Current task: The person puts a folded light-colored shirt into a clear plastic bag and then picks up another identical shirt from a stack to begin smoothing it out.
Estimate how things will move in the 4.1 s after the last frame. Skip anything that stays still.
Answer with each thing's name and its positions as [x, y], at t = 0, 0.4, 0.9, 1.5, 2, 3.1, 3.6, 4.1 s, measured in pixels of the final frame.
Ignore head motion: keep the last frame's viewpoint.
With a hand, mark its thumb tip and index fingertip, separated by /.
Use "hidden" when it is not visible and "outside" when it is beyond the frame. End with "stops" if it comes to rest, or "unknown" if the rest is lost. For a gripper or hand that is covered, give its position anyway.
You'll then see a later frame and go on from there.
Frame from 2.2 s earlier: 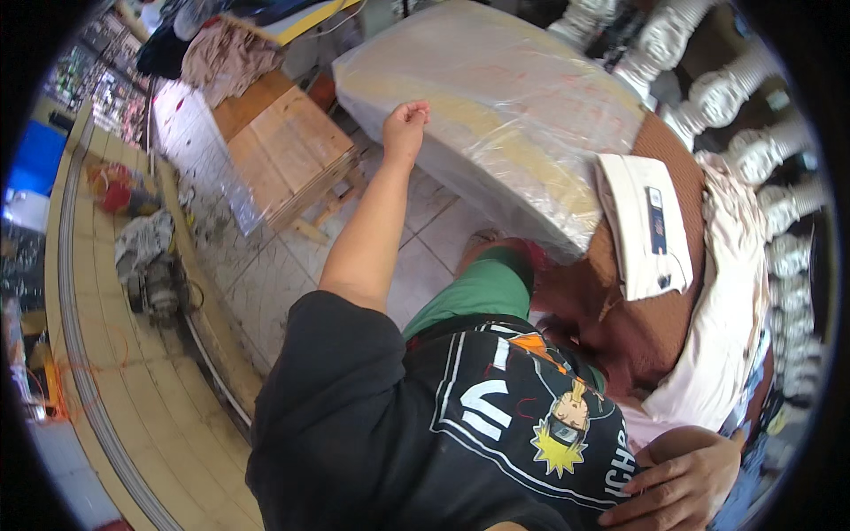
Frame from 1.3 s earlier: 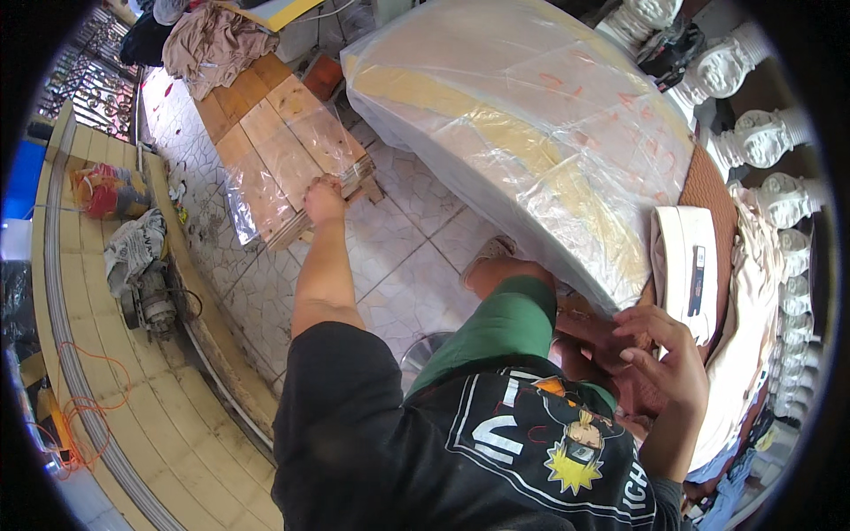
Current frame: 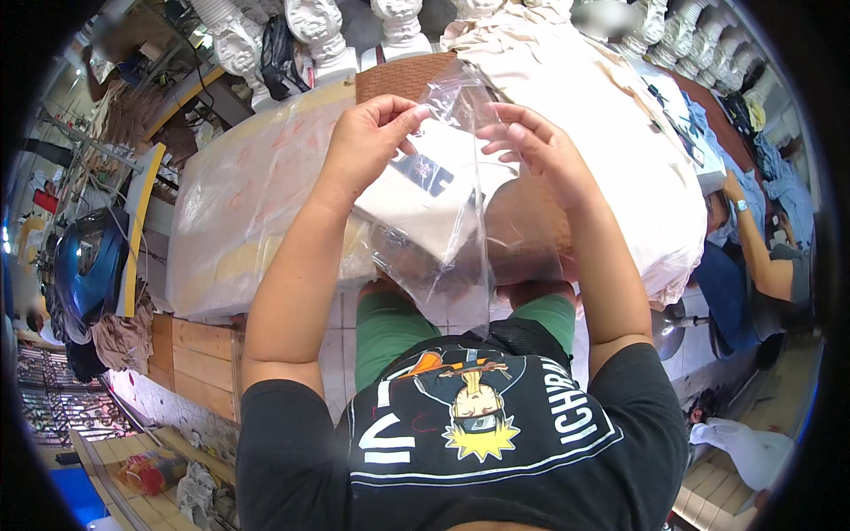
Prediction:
clear plastic bag: [436, 219] [457, 244] [450, 266] [466, 241] [446, 224] [456, 195] [436, 165] [438, 161]
left hand: [430, 116]/[431, 119] [459, 139]/[443, 110] [414, 130]/[412, 126] [414, 147]/[400, 151] [311, 139]/[329, 139] [352, 179]/[354, 179] [342, 185]/[347, 185] [354, 186]/[355, 190]
right hand: [502, 127]/[488, 116] [480, 130]/[471, 139] [476, 154]/[468, 156] [502, 142]/[491, 140] [521, 179]/[526, 186] [559, 160]/[558, 168] [554, 152]/[542, 159] [540, 142]/[540, 165]

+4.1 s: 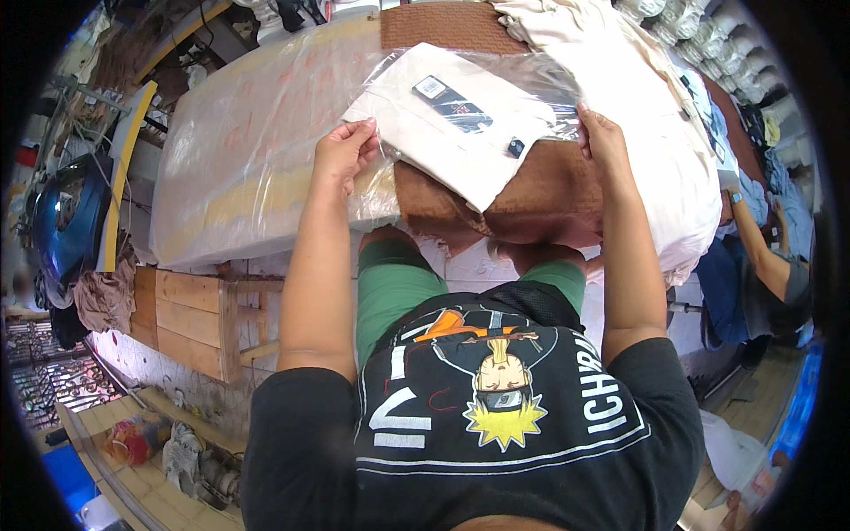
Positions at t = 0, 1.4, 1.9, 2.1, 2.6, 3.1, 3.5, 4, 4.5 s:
clear plastic bag: [471, 104] [332, 121] [316, 122] [316, 122] [316, 122] [316, 122] [315, 121] [337, 92] [324, 148]
left hand: [373, 120]/[372, 126] [280, 167]/[279, 171] [365, 179]/[364, 174] [361, 149]/[358, 143] [399, 169]/[397, 164] [374, 160]/[368, 146] [389, 95]/[377, 82] [262, 6]/[275, 6] [241, 122]/[238, 131]
right hand: [579, 104]/[575, 126] [553, 103]/[555, 107] [556, 102]/[557, 103] [569, 107]/[571, 108] [546, 114]/[547, 125] [524, 82]/[532, 81] [520, 92]/[523, 89] [439, 52]/[428, 52] [399, 102]/[396, 99]

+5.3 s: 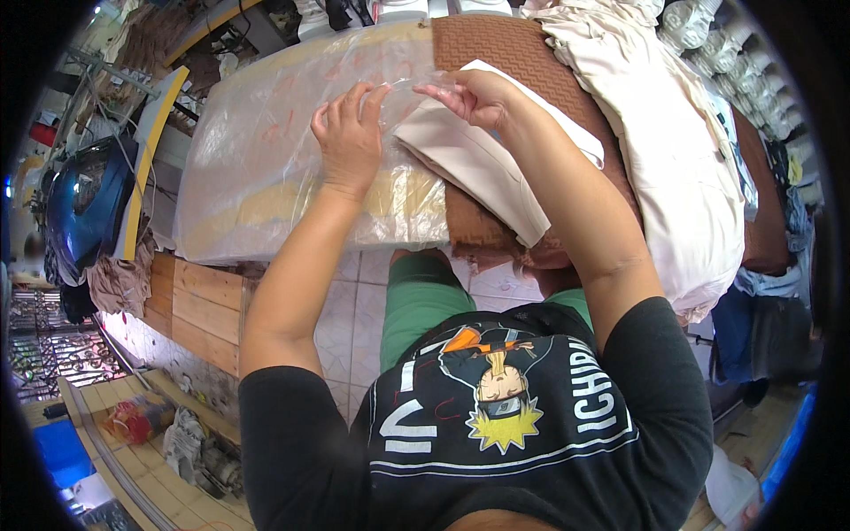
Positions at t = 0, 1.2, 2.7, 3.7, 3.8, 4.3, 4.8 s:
clear plastic bag: [372, 153] [356, 150] [356, 134] stops
left hand: [374, 120]/[387, 90] [370, 75]/[386, 80] [453, 177]/[424, 174] [452, 161]/[443, 157] [455, 158]/[446, 155] [467, 130]/[475, 134] [466, 134]/[464, 137]
right hand: [443, 68]/[435, 81] [395, 94]/[421, 79] [512, 111]/[517, 105] [517, 118]/[514, 95] [515, 117]/[514, 93] [465, 133]/[500, 83] [473, 157]/[491, 83]

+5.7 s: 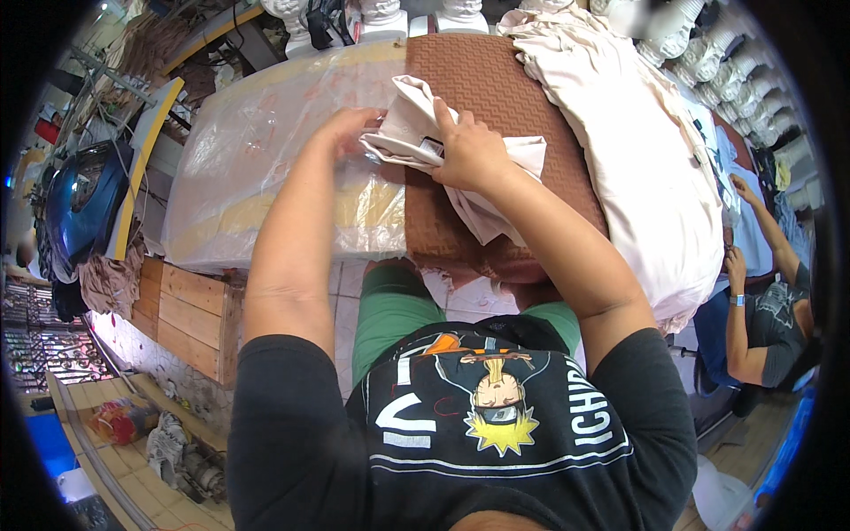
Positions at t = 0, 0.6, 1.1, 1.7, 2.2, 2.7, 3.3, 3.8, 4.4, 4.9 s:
clear plastic bag: [345, 166] [345, 131] [346, 116] [349, 123] [367, 133] [381, 140] [368, 136] [376, 143] [382, 142] [389, 140]
folded cream shirt with navy tag: [454, 153] [453, 156] [464, 150] [459, 160] [461, 161] [456, 164] [412, 145] [408, 144] stops
left hand: [379, 112]/[387, 113] [387, 83]/[390, 73] [410, 125]/[423, 94] [441, 138]/[443, 104] [437, 155]/[436, 121] [459, 135]/[456, 107] [427, 137]/[431, 110] [389, 158]/[389, 149] [407, 167]/[408, 152] [363, 146]/[363, 136]
right hand: [443, 170]/[446, 102] [438, 174]/[429, 107] [440, 156]/[451, 106] [482, 143]/[485, 121] [531, 144]/[532, 145] [516, 168]/[517, 166] [470, 146]/[470, 148] [452, 193]/[451, 173] [457, 160]/[455, 149] [486, 149]/[486, 142]

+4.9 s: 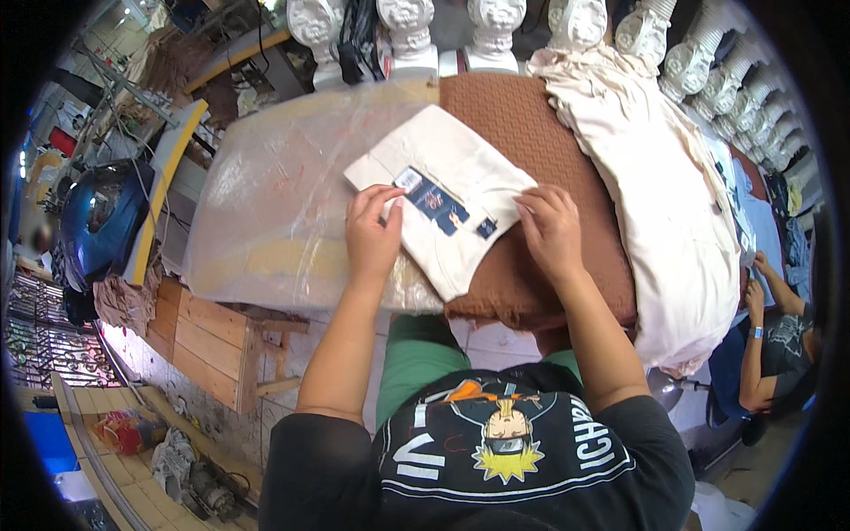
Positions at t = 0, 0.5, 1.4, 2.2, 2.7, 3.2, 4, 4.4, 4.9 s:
yellow-green thread snips: hidden hidden hidden [323, 3] [582, 195] [595, 206] [491, 183] [504, 178] [501, 185]
left hand: [400, 199]/[400, 189] [356, 53]/[351, 41] [344, 48]/[347, 46] outside/[322, 1] [578, 180]/[565, 169] [539, 275]/[539, 258] [460, 192]/[463, 183] [467, 191]/[466, 187] [459, 190]/[461, 183]
right hand: [524, 208]/[524, 200] [548, 190]/[546, 184] [544, 194]/[542, 187] [548, 190]/[545, 184] [597, 180]/[529, 176] [583, 197]/[562, 200] [485, 191]/[487, 186] [496, 183]/[501, 175] [492, 194]/[503, 183]

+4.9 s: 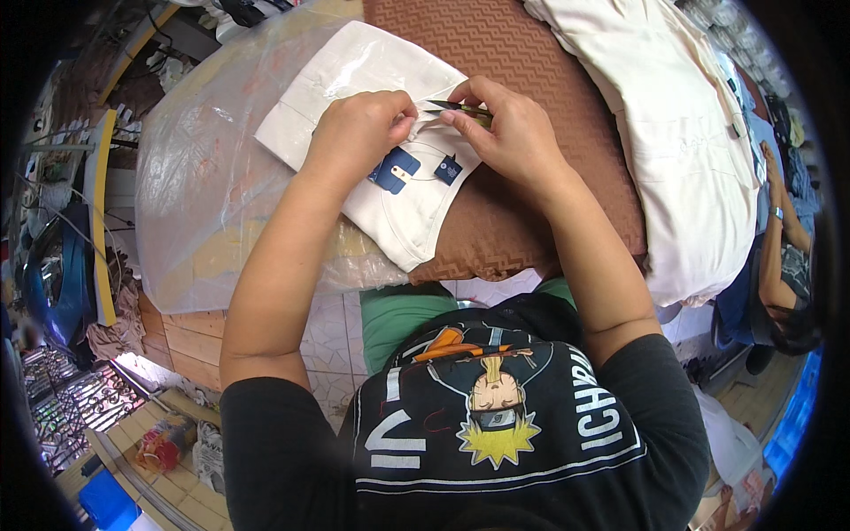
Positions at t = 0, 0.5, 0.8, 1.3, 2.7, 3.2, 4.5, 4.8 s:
yellow-green thread snips: [458, 110] [451, 116] [444, 116] [576, 106] [595, 126] stops
left hand: [405, 120]/[406, 111] [404, 117]/[404, 106] [404, 117]/[406, 105] [386, 238]/[374, 228] [364, 171]/[359, 163] [361, 168]/[357, 160] [374, 120]/[374, 90] [375, 104]/[377, 75]
right hand: [449, 121]/[463, 102] [447, 124]/[457, 109] [440, 125]/[449, 110] [565, 102]/[580, 89] [434, 159]/[430, 172] [426, 134]/[418, 123] [436, 121]/[435, 127] [439, 107]/[431, 102]

